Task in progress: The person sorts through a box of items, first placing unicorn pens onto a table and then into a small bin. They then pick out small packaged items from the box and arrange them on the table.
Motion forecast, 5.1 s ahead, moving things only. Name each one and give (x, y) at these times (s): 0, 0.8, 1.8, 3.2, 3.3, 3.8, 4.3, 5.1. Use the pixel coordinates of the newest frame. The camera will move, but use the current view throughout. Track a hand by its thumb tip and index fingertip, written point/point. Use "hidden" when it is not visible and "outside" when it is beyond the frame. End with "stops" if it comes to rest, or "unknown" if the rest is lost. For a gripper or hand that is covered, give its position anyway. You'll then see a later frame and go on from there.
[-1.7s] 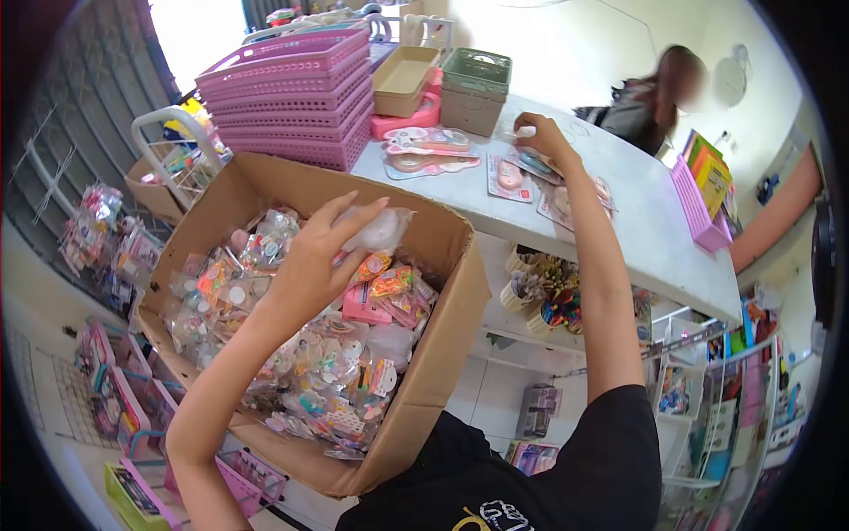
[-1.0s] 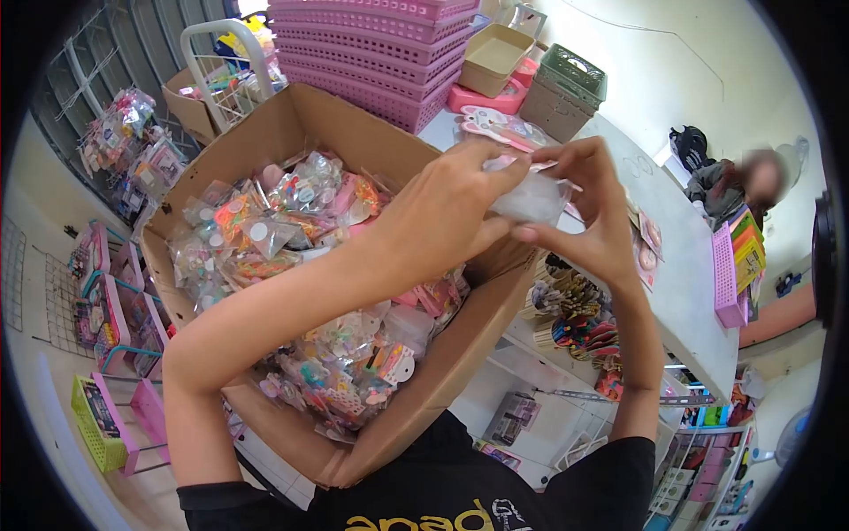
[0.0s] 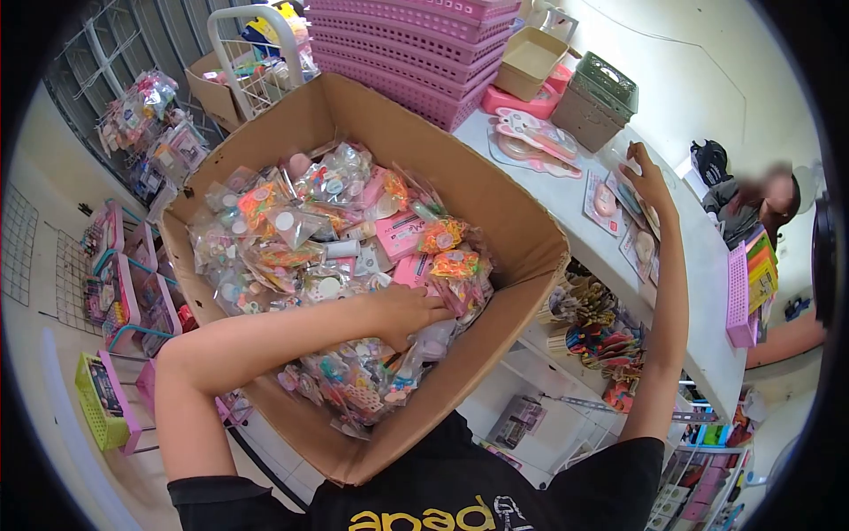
translucent plastic case: (432, 339) (406, 244) (626, 157) (630, 145) (630, 145) hidden hidden hidden
clear plastic case with pinkish contents: hidden (440, 325) (427, 312) (627, 198) (659, 181) (635, 141) stops
yellow-green carded correction tape: hidden hidden hidden hidden hidden hidden (485, 284) (657, 223)
left hand: (404, 344)/(448, 317) (396, 280)/(432, 168) (417, 312)/(423, 298) (436, 311)/(411, 315) (439, 327)/(414, 318) (461, 326)/(454, 321) (458, 283)/(460, 278) (418, 248)/(428, 217)
right hand: (620, 166)/(630, 154) (448, 248)/(424, 218) (626, 169)/(628, 146) (636, 218)/(635, 195) (659, 194)/(662, 175) (616, 153)/(646, 132) (565, 236)/(572, 179) (677, 246)/(684, 219)

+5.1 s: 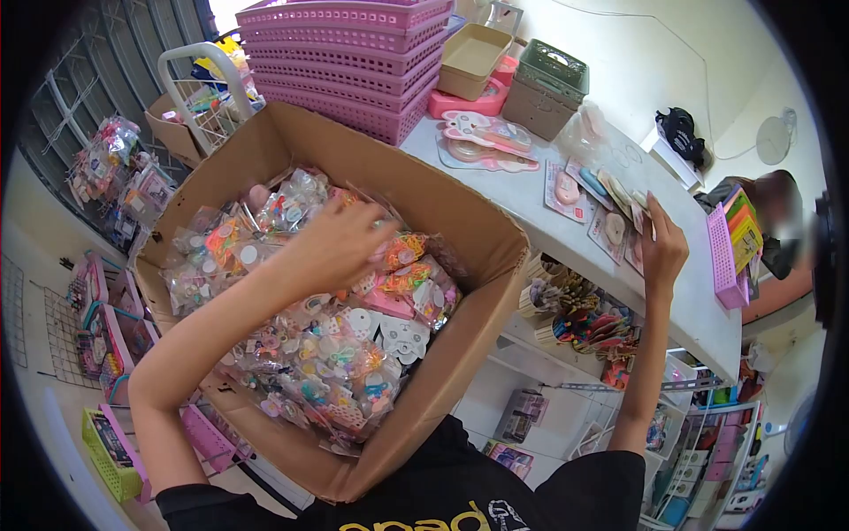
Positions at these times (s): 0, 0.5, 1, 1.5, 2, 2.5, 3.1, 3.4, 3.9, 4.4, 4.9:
large cardboard box of packaged items: (329, 292) (329, 292) (330, 287) (334, 285) (340, 286) (340, 288) (333, 288) (313, 299) (293, 302) (278, 273) (291, 279)
left hand: (377, 265)/(383, 233) (418, 312)/(441, 287) (433, 307)/(441, 291) (346, 319)/(363, 271) (435, 312)/(441, 288) (394, 333)/(408, 316) (280, 330)/(293, 302) (204, 314)/(205, 310) (156, 334)/(198, 330) (161, 342)/(197, 348) (174, 336)/(200, 344)
right hand: (648, 220)/(650, 192) (486, 288)/(486, 267) (492, 289)/(501, 294) (494, 289)/(500, 299) (498, 287)/(503, 298) (492, 290)/(500, 294) (490, 287)/(497, 291) (485, 276)/(493, 285) (468, 237)/(490, 248) (353, 322)/(338, 319) (405, 246)/(392, 240)

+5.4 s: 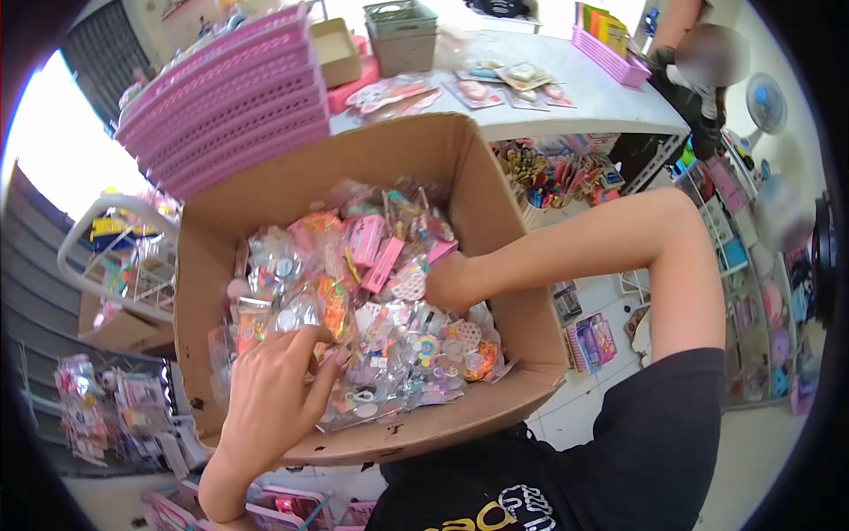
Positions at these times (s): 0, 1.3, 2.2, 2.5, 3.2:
large cardboard box of packaged items: (365, 292) (345, 304) (325, 329) (332, 321) (332, 321)
left hand: (335, 360)/(320, 347) (243, 355)/(219, 346) (238, 372)/(216, 358) (284, 380)/(235, 350) (458, 356)/(422, 313)
right hand: (469, 318)/(456, 300) outside (389, 279)/(357, 289) (383, 255)/(360, 270) (383, 261)/(355, 283)

